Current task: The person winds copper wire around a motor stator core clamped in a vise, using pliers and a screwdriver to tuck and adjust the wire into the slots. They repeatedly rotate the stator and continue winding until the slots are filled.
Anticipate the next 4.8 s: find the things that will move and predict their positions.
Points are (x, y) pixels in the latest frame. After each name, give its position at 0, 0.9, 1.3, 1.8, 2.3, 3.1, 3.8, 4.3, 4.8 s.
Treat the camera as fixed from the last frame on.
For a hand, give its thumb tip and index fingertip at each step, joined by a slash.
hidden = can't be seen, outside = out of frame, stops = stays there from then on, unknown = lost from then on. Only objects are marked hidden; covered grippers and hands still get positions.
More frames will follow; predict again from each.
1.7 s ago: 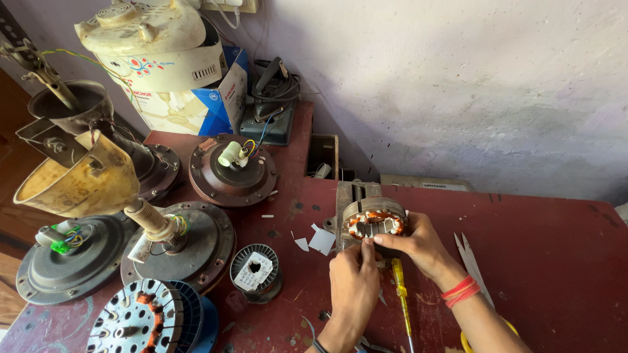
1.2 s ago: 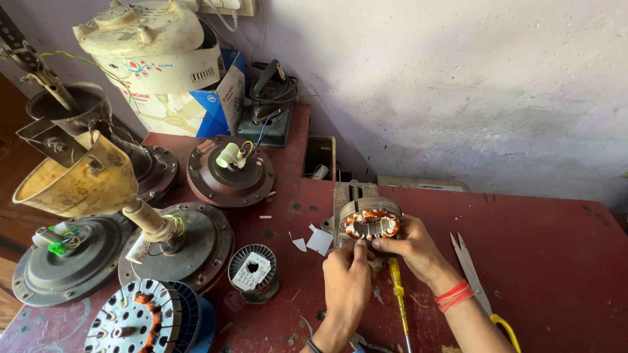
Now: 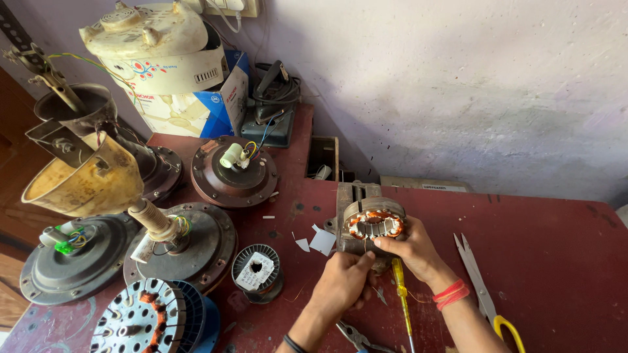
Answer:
thin copper wire strand: (375, 278) (373, 281) (361, 253) (361, 248) (361, 247) (361, 242) (360, 244) (369, 235) (372, 238)
left hand: (371, 251)/(370, 282) (367, 240)/(370, 213) (366, 245)/(371, 217) (346, 245)/(365, 218) (345, 241)/(362, 220) (356, 217)/(371, 211) (360, 219)/(370, 215) (356, 219)/(366, 219) (363, 225)/(376, 219)
right hand: (377, 242)/(372, 224) (388, 248)/(401, 217) (359, 261)/(368, 253) (360, 255)/(363, 246) (361, 257)/(365, 248) (361, 254)/(364, 243) (356, 256)/(361, 247) (371, 244)/(372, 242) (374, 243)/(371, 246)

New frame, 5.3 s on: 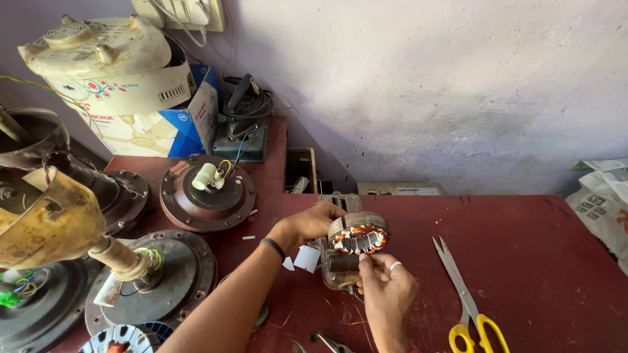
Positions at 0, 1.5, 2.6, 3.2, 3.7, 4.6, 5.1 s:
thin copper wire strand: (360, 253) (352, 280) (353, 279) (361, 290) (368, 310) (360, 313) (351, 322)
left hand: (350, 238)/(357, 228) (353, 262)/(351, 237) (361, 261)/(355, 230) (365, 263)/(363, 233) (366, 263)/(362, 231) (367, 339)/(361, 327) unknown
right hand: (364, 259)/(363, 261) (363, 261)/(355, 232) (361, 292)/(370, 280) (372, 317)/(372, 316) unknown

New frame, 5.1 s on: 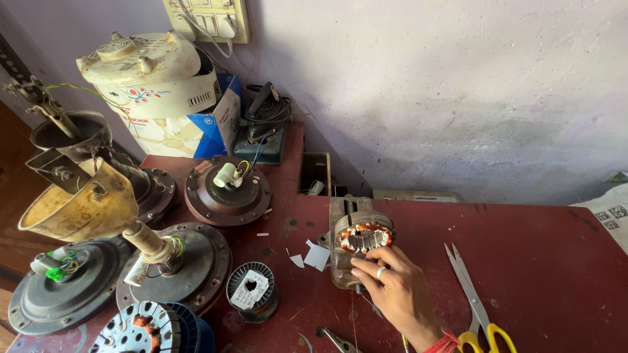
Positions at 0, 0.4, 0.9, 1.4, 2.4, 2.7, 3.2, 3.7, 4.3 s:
thin copper wire strand: (353, 316) (361, 316) (366, 299) (366, 277) (349, 243) (350, 241) (361, 253) stops
right hand: (355, 274)/(355, 262) (356, 272)/(356, 262) (366, 267)/(365, 261) (369, 269)/(371, 263) (388, 256)/(364, 236) (383, 255)/(368, 240) (372, 256)/(361, 240) (366, 250)/(360, 236) (369, 253)/(364, 234)

